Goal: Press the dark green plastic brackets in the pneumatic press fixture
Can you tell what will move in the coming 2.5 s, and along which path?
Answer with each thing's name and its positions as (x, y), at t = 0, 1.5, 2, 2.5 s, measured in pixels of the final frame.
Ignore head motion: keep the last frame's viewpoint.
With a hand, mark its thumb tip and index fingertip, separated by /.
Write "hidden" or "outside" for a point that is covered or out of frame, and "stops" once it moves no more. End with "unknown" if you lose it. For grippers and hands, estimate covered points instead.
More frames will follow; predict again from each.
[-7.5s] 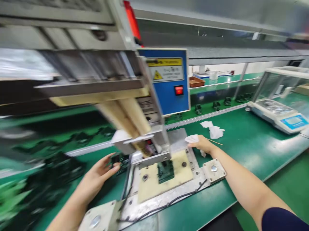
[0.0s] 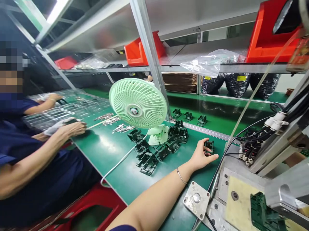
dark green plastic bracket: (209, 148) (218, 153) stops
left hand: (219, 157)/(210, 140) (222, 162)/(220, 144) (220, 161)/(219, 143) (220, 159)/(217, 143)

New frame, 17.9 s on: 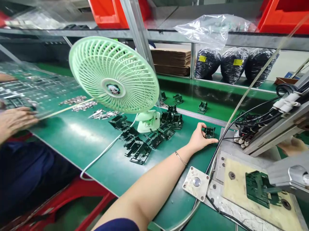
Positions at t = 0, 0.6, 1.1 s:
white wiping cloth: hidden outside (308, 179)

